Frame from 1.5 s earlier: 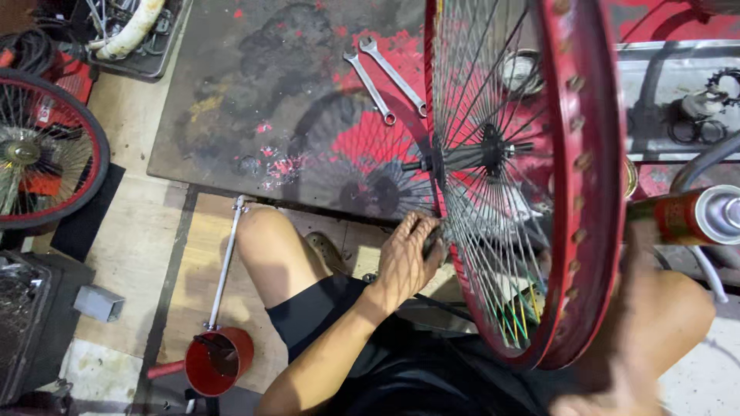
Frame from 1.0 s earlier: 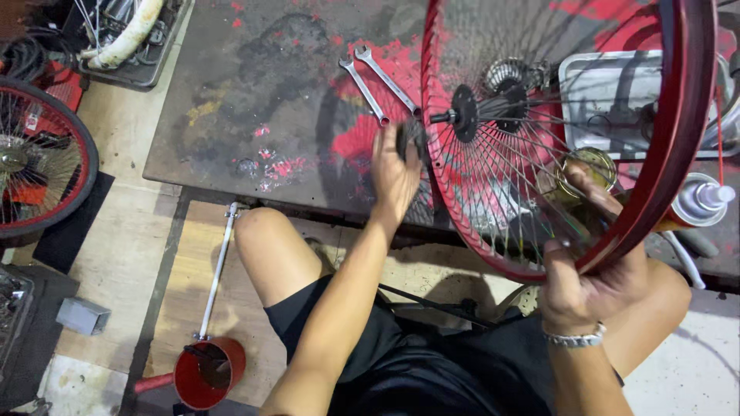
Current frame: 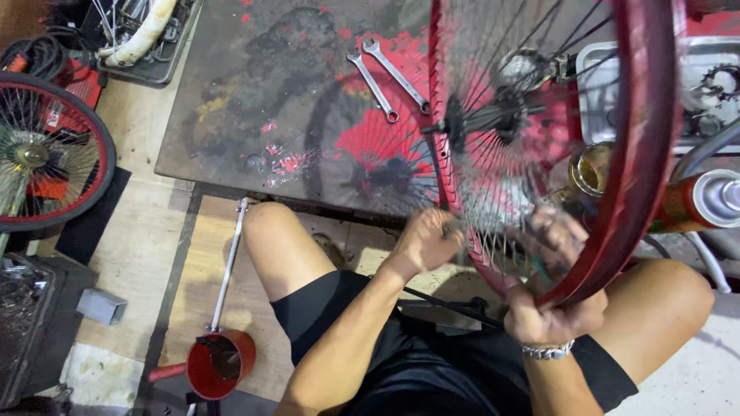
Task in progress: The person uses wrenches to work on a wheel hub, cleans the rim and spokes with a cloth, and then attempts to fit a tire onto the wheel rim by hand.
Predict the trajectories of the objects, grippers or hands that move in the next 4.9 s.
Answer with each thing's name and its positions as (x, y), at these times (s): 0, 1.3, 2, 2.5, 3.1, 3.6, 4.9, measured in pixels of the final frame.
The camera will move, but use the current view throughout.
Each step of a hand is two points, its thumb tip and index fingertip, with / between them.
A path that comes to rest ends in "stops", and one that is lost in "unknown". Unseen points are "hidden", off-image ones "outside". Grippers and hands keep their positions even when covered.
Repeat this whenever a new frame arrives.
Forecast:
red spoked bicycle wheel without tire: (526, 116) (542, 125) (543, 122) (505, 141) (543, 95) (559, 107) (546, 106)
dark gray cleaning cloth: (452, 229) (443, 239) (465, 266) (458, 313) (460, 216) (441, 170) (427, 147)
left hand: (458, 238)/(449, 225) (446, 246)/(446, 222) (465, 272)/(472, 249) (467, 323)/(467, 289) (458, 248)/(474, 229) (447, 189)/(448, 170) (426, 162)/(428, 142)
right hand: (519, 273)/(558, 230) (540, 281)/(572, 254) (542, 284)/(569, 248) (469, 304)/(510, 254) (588, 235)/(677, 168) (589, 249)/(676, 193) (577, 234)/(639, 178)

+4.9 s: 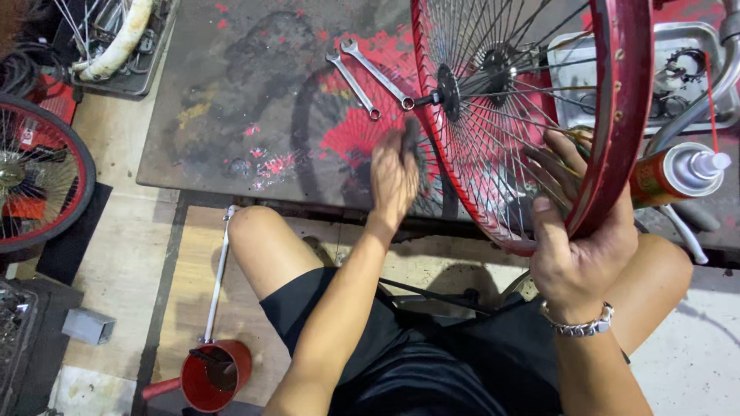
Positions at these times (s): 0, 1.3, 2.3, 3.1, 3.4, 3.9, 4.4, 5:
red spoked bicycle wheel without tire: (509, 83) (526, 80) (529, 104) (559, 107) (527, 94) (525, 101) (478, 74) (398, 18)
dark gray cleaning cloth: (410, 141) (469, 224) (472, 223) (477, 253) (409, 152) (415, 162) (379, 199) (303, 159)
left hand: (411, 155)/(412, 136) (444, 237)/(460, 222) (472, 244)/(476, 243) (451, 252)/(477, 245) (397, 145)/(404, 125) (428, 186)/(416, 169) (376, 191)/(378, 175) (285, 145)/(273, 113)
right hand: (545, 198)/(594, 141) (554, 209)/(622, 148) (539, 239)/(599, 201) (652, 195)/(701, 131) (538, 232)/(583, 191) (507, 248)/(551, 215) (555, 213)/(578, 164) (590, 1)/outside

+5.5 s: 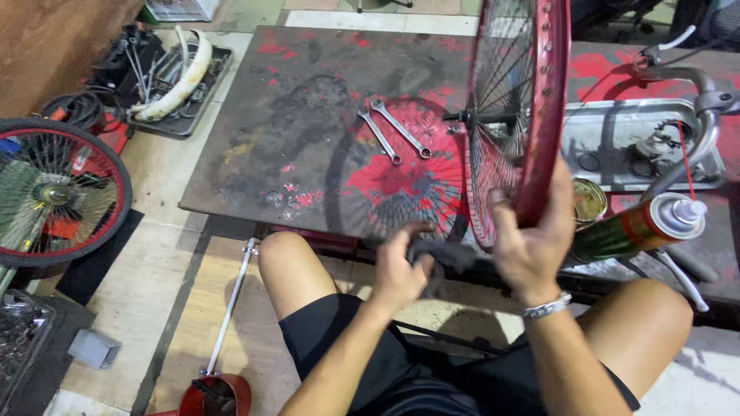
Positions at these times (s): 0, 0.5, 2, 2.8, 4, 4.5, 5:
red spoked bicycle wheel without tire: (511, 110) (550, 117) (576, 122) (567, 125) (592, 127) (589, 136) (591, 141)
dark gray cleaning cloth: (439, 257) (420, 135) (467, 164) (472, 202) (477, 197) (471, 197) (484, 243)
left hand: (428, 256)/(428, 222) (438, 151)/(425, 146) (472, 171)/(474, 157) (470, 204)/(474, 184) (480, 206)/(470, 185) (474, 205)/(476, 187) (477, 240)/(477, 232)
right hand: (499, 189)/(545, 141) (577, 177)/(616, 134) (608, 213)/(648, 166) (597, 230)/(626, 181) (615, 226)/(660, 183) (600, 241)/(641, 201) (597, 247)/(638, 213)

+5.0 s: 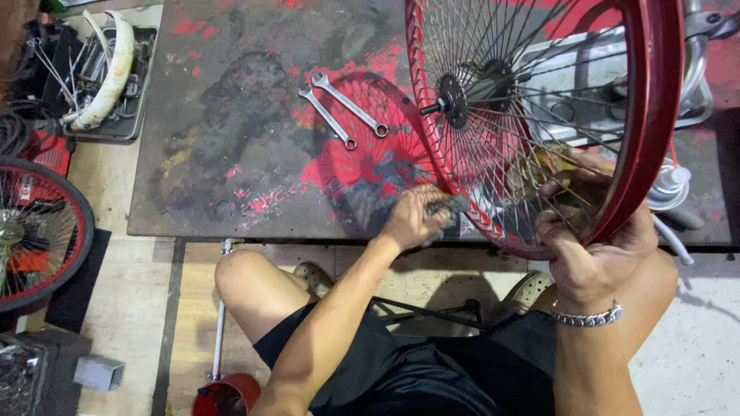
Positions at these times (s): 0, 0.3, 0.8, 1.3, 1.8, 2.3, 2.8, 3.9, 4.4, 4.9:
red spoked bicycle wheel without tire: (520, 90) (508, 93) (484, 103) (480, 117) (532, 107) (450, 128) (446, 126) (472, 141) (476, 151) (484, 154)
dark gray cleaning cloth: (446, 213) (435, 182) (433, 205) (478, 252) (446, 238) (427, 246) (380, 170) (397, 195) (413, 248) (443, 296)
left hand: (438, 212)/(437, 202) (437, 200)/(432, 178) (434, 215)/(431, 195) (480, 274)/(485, 251) (446, 257)/(447, 237) (435, 253)/(435, 238) (382, 171)/(375, 163) (400, 195)/(399, 191) (382, 220)/(404, 228) (446, 271)/(446, 270)
right hand: (549, 219)/(587, 171) (537, 227)/(577, 175) (506, 252)/(545, 202) (508, 256)/(540, 224) (540, 251)/(564, 211) (526, 237)/(542, 189) (486, 238)/(500, 210) (481, 260)/(499, 230) (485, 273)/(505, 250) (484, 267)/(506, 241)

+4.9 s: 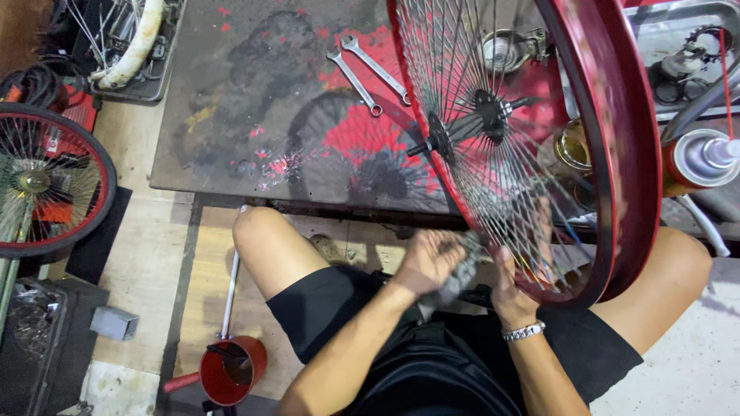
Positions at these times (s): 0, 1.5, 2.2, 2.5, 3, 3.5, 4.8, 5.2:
red spoked bicycle wheel without tire: (509, 125) (539, 133) (526, 117) (564, 115) (541, 122) (551, 126) (543, 120) (537, 124)
dark gray cleaning cloth: (454, 275) (464, 244) (430, 199) (431, 150) (441, 225) (425, 175) (458, 236) (423, 192)
left hand: (460, 250)/(459, 248) (456, 254)/(456, 240) (431, 188)/(431, 173) (429, 161)/(428, 153) (445, 214)/(441, 209) (425, 161)/(424, 156) (459, 242)/(454, 229) (422, 199)/(414, 176)
right hand: (500, 249)/(526, 222) (470, 266)/(471, 250) (564, 266)/(629, 210) (563, 268)/(621, 225) (512, 281)/(574, 252) (518, 286)/(569, 259) (530, 282)/(575, 249) (491, 291)/(531, 255)

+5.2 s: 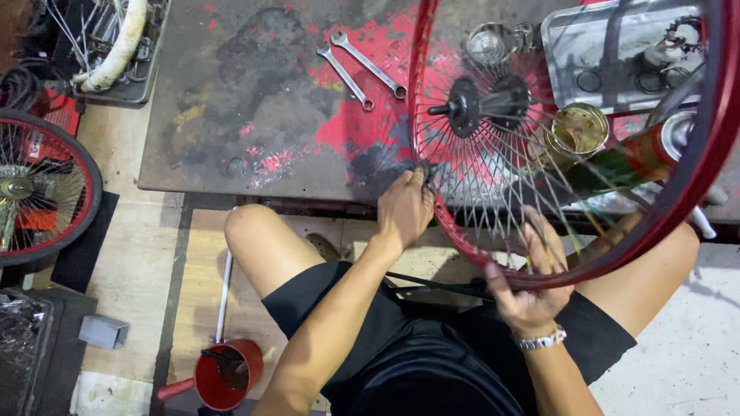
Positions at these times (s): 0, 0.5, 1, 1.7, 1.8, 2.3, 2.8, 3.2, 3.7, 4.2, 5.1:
red spoked bicycle wheel without tire: (538, 104) (558, 107) (555, 94) (551, 89) (546, 89) (520, 99) (510, 104) (535, 102) (523, 113) (521, 93) (537, 97)
dark gray cleaning cloth: (424, 176) (419, 154) (422, 145) (432, 164) (436, 181) (426, 158) (458, 231) (468, 213) (464, 230) (437, 148) (467, 205)
left hand: (423, 182)/(416, 160) (420, 169)/(417, 144) (420, 161)/(419, 135) (434, 174)/(432, 163) (437, 192)/(434, 177) (428, 170)/(419, 166) (455, 235)/(460, 227) (471, 229)/(463, 225) (455, 242)/(451, 235) (441, 165)/(435, 149) (467, 221)/(466, 209)
right hand: (492, 263)/(530, 227) (475, 271)/(521, 223) (590, 201)/(673, 123) (539, 244)/(628, 178) (536, 252)/(622, 183) (523, 261)/(586, 205) (512, 271)/(560, 225) (522, 270)/(580, 246) (503, 257)/(548, 212) (505, 237)/(545, 190) (496, 253)/(528, 209)

